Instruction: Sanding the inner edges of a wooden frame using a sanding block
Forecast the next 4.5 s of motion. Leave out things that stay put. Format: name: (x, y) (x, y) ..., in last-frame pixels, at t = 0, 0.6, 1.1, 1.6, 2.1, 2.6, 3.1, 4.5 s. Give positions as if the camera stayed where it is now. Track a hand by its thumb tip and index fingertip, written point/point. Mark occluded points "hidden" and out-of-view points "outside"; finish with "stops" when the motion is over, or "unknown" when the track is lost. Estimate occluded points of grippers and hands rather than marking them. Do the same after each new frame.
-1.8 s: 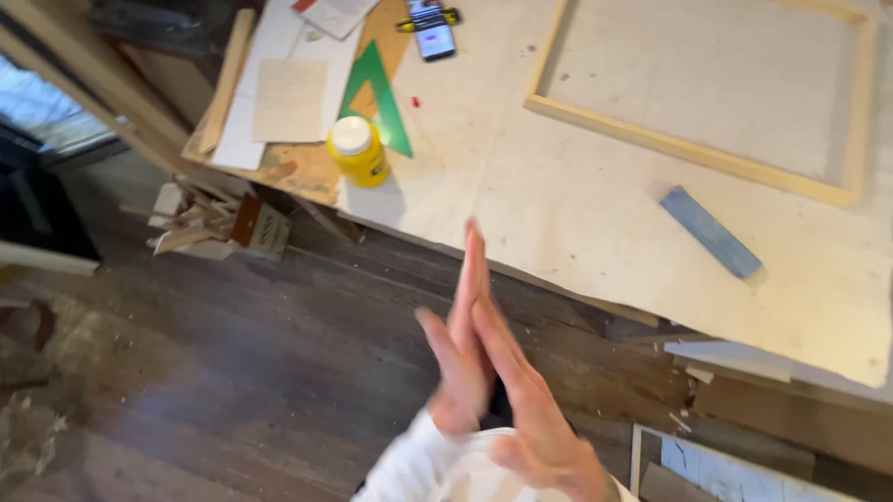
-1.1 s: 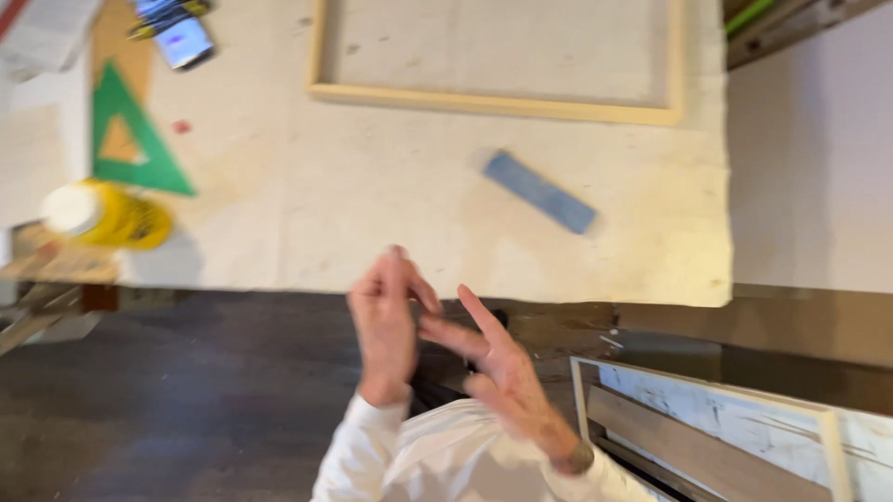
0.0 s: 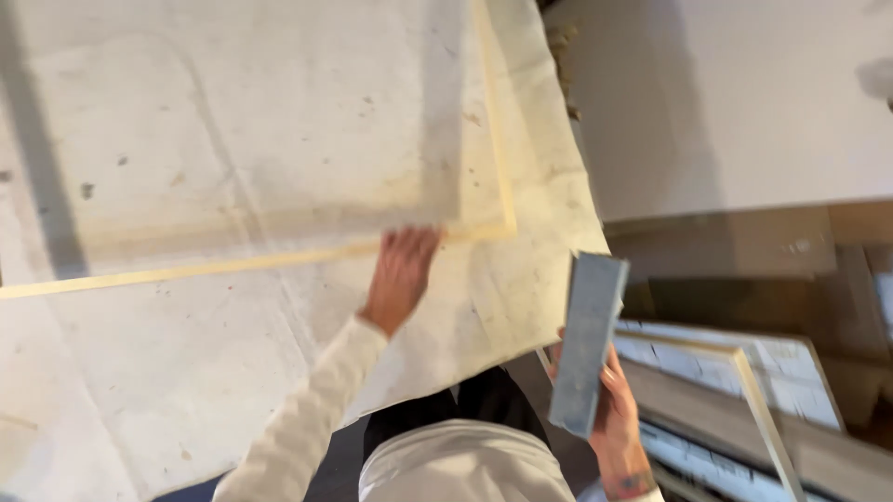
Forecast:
blue sanding block: (587, 343) (604, 349) (570, 389) (527, 385) (528, 389) (558, 386) (585, 380) (478, 321)
light wooden rectangular frame: (258, 264) (332, 333) (324, 338) (324, 338) (324, 338) (324, 338) (332, 338) (315, 329)
left hand: (418, 256)/(441, 231) (476, 359)/(482, 340) (559, 399)/(545, 364) (538, 422)/(511, 381) (538, 418)/(512, 381) (569, 456)/(556, 403) (448, 352)/(449, 335) (413, 335)/(391, 318)
right hand: (604, 370)/(587, 333) (641, 379)/(612, 341) (599, 410)/(570, 380) (521, 450)/(566, 389) (528, 445)/(558, 387) (586, 410)/(566, 370) (597, 388)/(567, 362) (471, 358)/(468, 333)

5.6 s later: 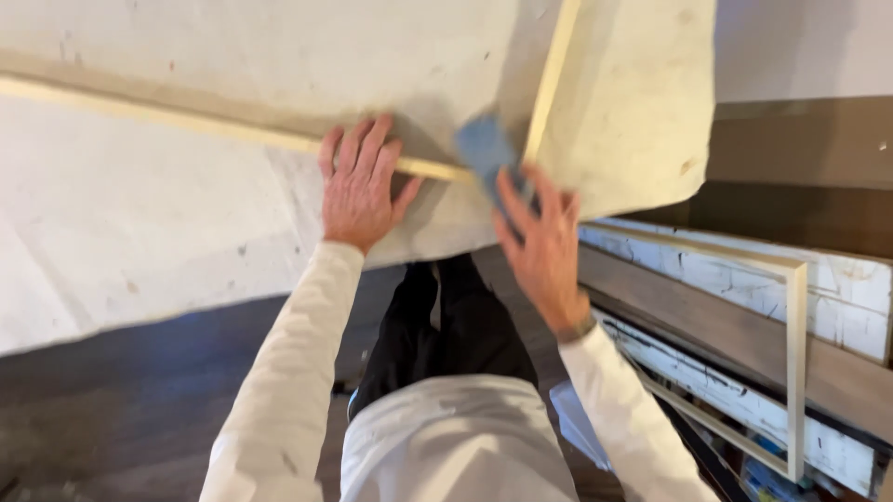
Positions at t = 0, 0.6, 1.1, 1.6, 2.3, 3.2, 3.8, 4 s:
blue sanding block: (501, 177) (506, 192) (517, 149) (541, 165) (516, 135) (542, 151) (531, 151) (548, 171)
right hand: (495, 212)/(495, 175) (501, 222)/(503, 192) (503, 184)/(515, 146) (526, 191)/(543, 157) (503, 171)/(515, 134) (531, 182)/(541, 148) (523, 187)/(529, 150) (540, 202)/(551, 167)

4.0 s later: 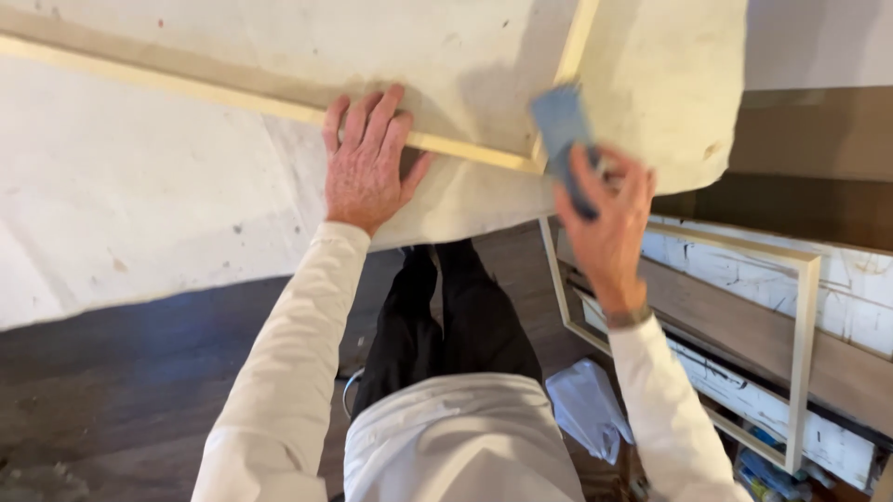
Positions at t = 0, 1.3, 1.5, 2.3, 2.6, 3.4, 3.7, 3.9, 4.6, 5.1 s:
blue sanding block: (571, 151) (539, 129) (577, 143) (532, 178) (534, 172) (508, 129) (513, 123) (567, 132) (522, 135) (566, 127)
right hand: (560, 184)/(575, 145) (526, 168)/(538, 126) (558, 176)/(581, 140) (522, 209)/(531, 176) (526, 202)/(534, 168) (500, 169)/(507, 130) (505, 163)/(516, 122) (553, 164)/(572, 126) (514, 171)/(528, 133) (555, 158)/(566, 122)

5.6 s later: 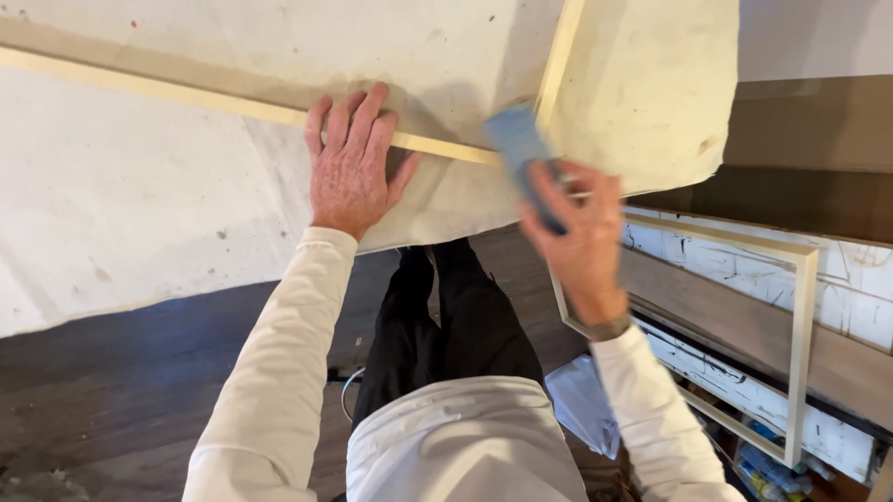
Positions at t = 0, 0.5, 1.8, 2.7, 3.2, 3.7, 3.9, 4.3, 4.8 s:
blue sanding block: (532, 169) (516, 150) (499, 151) (495, 149) (549, 129) (535, 247) (585, 308) (580, 316) (611, 316)
light wooden rectangular frame: (279, 114) (274, 112) (278, 113) (281, 116) (285, 118) (296, 112) (319, 115) stops
left hand: (421, 146)/(391, 123) (422, 147)/(390, 124) (424, 145)/(392, 122) (424, 148)/(391, 120) (426, 151)/(397, 114) (406, 158)/(401, 90) (432, 200)/(431, 144) (497, 204)/(499, 156) (509, 171)/(532, 154)
right hand: (526, 203)/(533, 168) (512, 183)/(522, 147) (495, 185)/(502, 152) (507, 173)/(513, 134) (540, 169)/(550, 136) (538, 275)/(543, 247) (579, 336)/(588, 306) (572, 340)/(587, 311) (636, 322)/(613, 302)

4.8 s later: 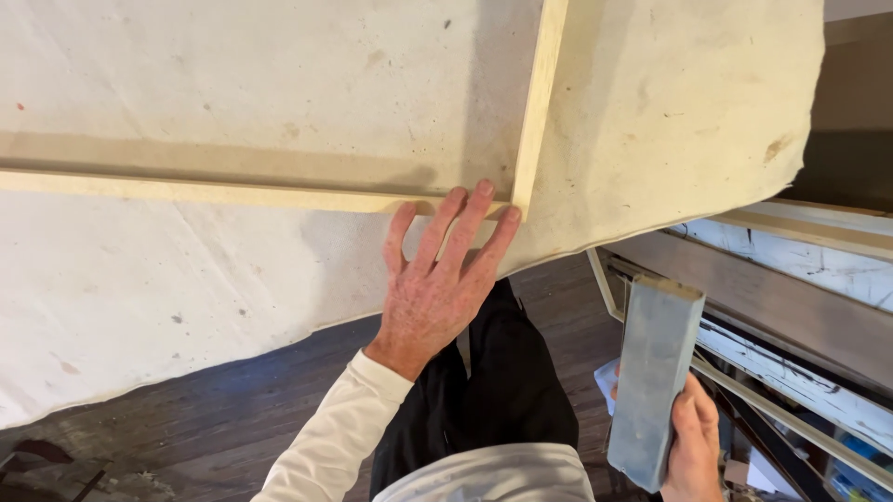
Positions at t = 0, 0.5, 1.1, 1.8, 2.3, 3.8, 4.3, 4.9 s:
blue sanding block: (652, 382) (665, 327) (650, 328) (528, 204) (485, 222) (473, 206) (542, 192) (529, 211)
light wooden rectangular frame: (237, 195) (237, 195) (237, 195) (212, 203) (175, 212) (157, 209) stops
left hand: (486, 236)/(514, 213) (489, 233)/(513, 211) (486, 243)/(513, 222) (411, 240)/(382, 188) (408, 249)/(379, 198) stops
right hand: (685, 398)/(655, 358) (690, 387)/(687, 305) (665, 385)/(678, 306) (525, 263)/(516, 243) (508, 273)/(487, 250) (501, 269)/(484, 240) (542, 261)/(528, 235) (532, 271)/(515, 245)

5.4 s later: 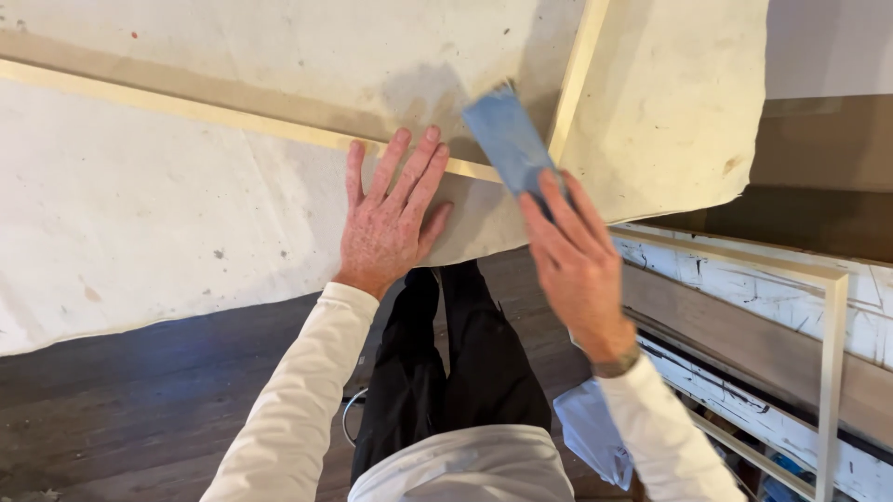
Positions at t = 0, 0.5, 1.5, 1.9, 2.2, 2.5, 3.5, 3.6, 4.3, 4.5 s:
blue sanding block: (523, 165) (546, 113) (562, 131) (525, 140) (521, 132) (518, 142) (533, 163) (571, 134) (573, 138) (543, 169)
right hand: (534, 214)/(523, 189) (543, 184)/(535, 152) (558, 200)/(554, 172) (525, 194)/(523, 163) (528, 191)/(526, 160) (525, 194)/(521, 165) (537, 208)/(532, 184) (560, 190)/(556, 163) (568, 187)/(565, 161) (549, 221)/(540, 200)

